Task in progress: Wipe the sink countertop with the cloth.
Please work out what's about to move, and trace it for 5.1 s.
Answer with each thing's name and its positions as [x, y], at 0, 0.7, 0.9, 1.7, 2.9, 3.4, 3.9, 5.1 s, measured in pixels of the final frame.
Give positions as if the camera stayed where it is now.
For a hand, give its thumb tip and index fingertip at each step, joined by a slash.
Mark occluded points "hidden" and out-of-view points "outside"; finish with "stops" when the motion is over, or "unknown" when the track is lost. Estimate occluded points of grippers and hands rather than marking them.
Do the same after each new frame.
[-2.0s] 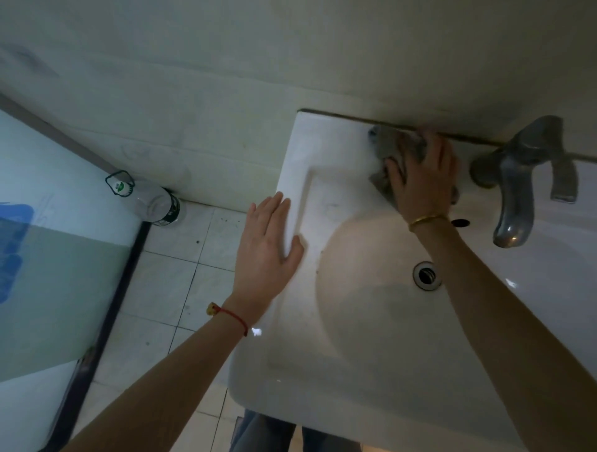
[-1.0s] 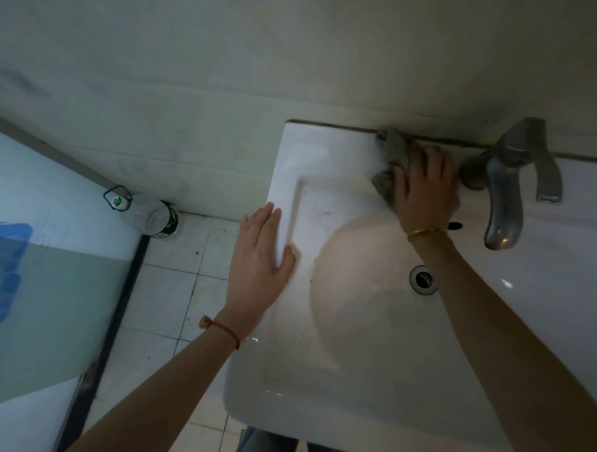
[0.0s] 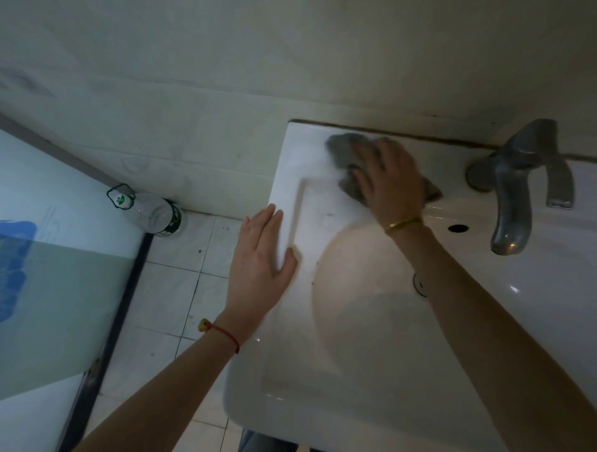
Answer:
grey cloth: [364, 166] [340, 206] [325, 231] [324, 241] [327, 159] [368, 173] [302, 293] [309, 230]
right hand: [358, 165]/[369, 141] [342, 216]/[343, 192] [335, 242]/[328, 217] [335, 250]/[326, 225] [320, 169]/[326, 142] [368, 175]/[379, 163] [300, 304]/[299, 272] [307, 238]/[318, 209]

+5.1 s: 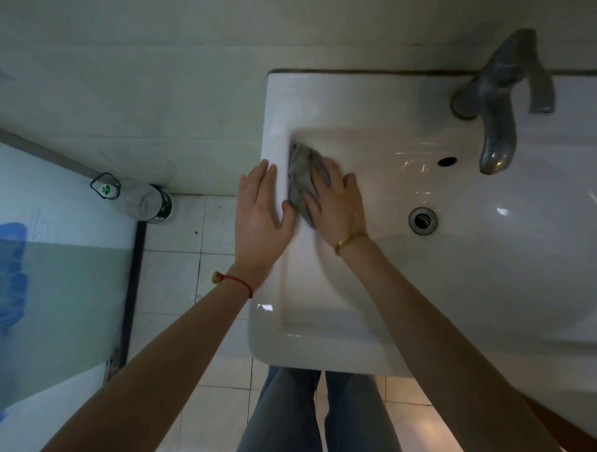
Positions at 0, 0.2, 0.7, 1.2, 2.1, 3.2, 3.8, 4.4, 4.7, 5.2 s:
grey cloth: [305, 181] [304, 254] [304, 277] [320, 301] [342, 327] [332, 323] [451, 337] [516, 342] [527, 335] [571, 333]
left hand: [285, 197]/[269, 167] [285, 198]/[270, 167] [283, 199]/[270, 168] [284, 199]/[269, 168] [285, 200]/[269, 169] [285, 204]/[272, 174] [412, 325]/[406, 310] [443, 333]/[429, 327] stops
right hand: [305, 188]/[311, 160] [300, 264]/[303, 229] [298, 294]/[302, 244] [325, 318]/[315, 282] [330, 340]/[341, 328] [328, 329]/[339, 326] [456, 337]/[460, 335] [520, 346]/[521, 342] [530, 334]/[529, 336] [578, 334]/[577, 335]

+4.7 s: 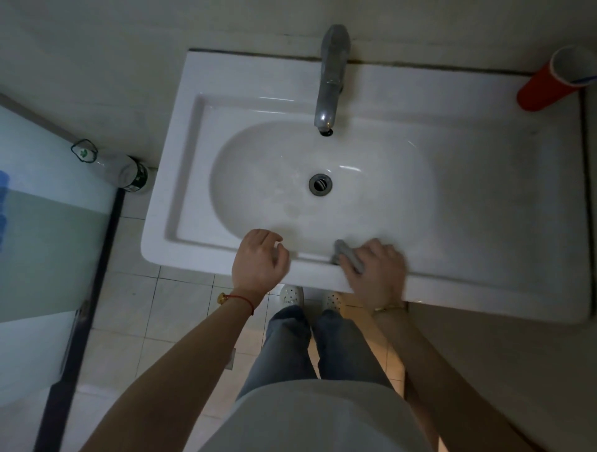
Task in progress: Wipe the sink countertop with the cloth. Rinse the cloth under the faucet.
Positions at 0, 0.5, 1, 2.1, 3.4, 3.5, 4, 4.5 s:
grey cloth: [348, 255] [380, 256] [347, 199] [326, 151] [321, 166] [322, 167] [322, 162] [324, 170]
left hand: [279, 246]/[280, 246] [280, 245]/[280, 244] [281, 180]/[279, 168] [331, 63]/[329, 75] [313, 147]/[310, 151] [313, 148]/[310, 150] [315, 145]/[318, 156] [314, 157]/[316, 157]
right hand: [344, 251]/[354, 259] [379, 254]/[388, 260] [332, 197]/[348, 220] [315, 140]/[323, 150] [327, 151]/[329, 143] [329, 148]/[338, 149] [320, 145]/[328, 154] [327, 151]/[333, 154]

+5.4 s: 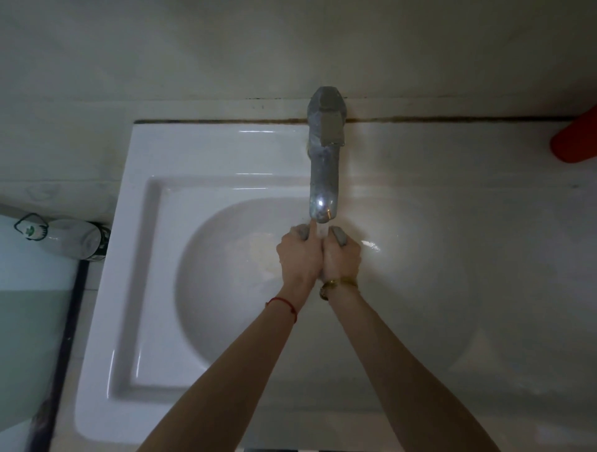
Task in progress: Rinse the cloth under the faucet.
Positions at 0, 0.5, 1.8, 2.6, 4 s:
grey cloth: [322, 242] [326, 253] [328, 263] [321, 260] [332, 257]
left hand: [310, 229]/[312, 246] [316, 238]/[316, 240] [318, 238]/[321, 234] [307, 239]/[316, 251] [314, 238]/[318, 232]
right hand: [324, 235]/[329, 250] [334, 228]/[331, 235] [327, 235]/[320, 240] [329, 234]/[328, 258] [324, 233]/[325, 238]

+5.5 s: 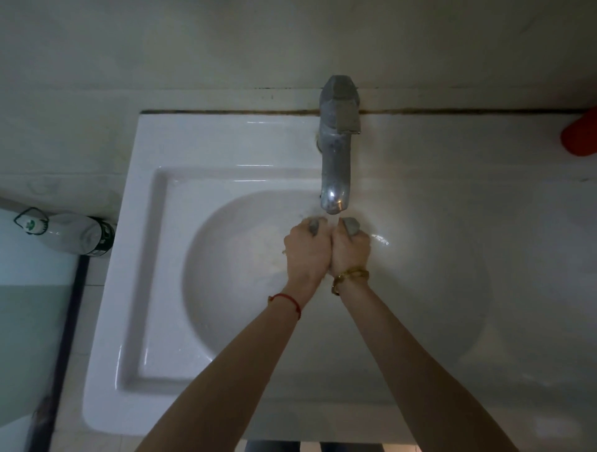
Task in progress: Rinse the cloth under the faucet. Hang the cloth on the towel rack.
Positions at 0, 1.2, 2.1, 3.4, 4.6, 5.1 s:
grey cloth: [334, 239] [339, 246] [329, 249] [331, 241] [295, 336] outside
left hand: [320, 225]/[322, 238] [325, 219]/[324, 239] [317, 225]/[318, 254] [323, 218]/[323, 248] [279, 345]/[266, 322] outside
right hand: [338, 222]/[336, 239] [383, 210]/[383, 211] [330, 229]/[326, 259] [338, 223]/[334, 249] [308, 317]/[307, 306] outside

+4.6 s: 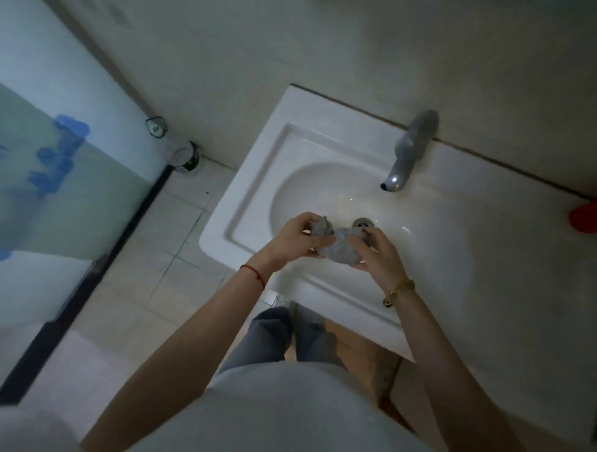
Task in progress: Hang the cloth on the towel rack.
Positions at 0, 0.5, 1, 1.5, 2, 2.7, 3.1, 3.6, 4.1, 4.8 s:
grey cloth: [340, 243] [161, 233] outside outside outside outside outside outside outside outside
left hand: [332, 240]/[326, 230] [146, 245]/[140, 235] outside outside outside outside outside outside outside outside
right hand: [351, 236]/[351, 232] [175, 215]/[174, 205] outside outside outside outside outside outside outside outside

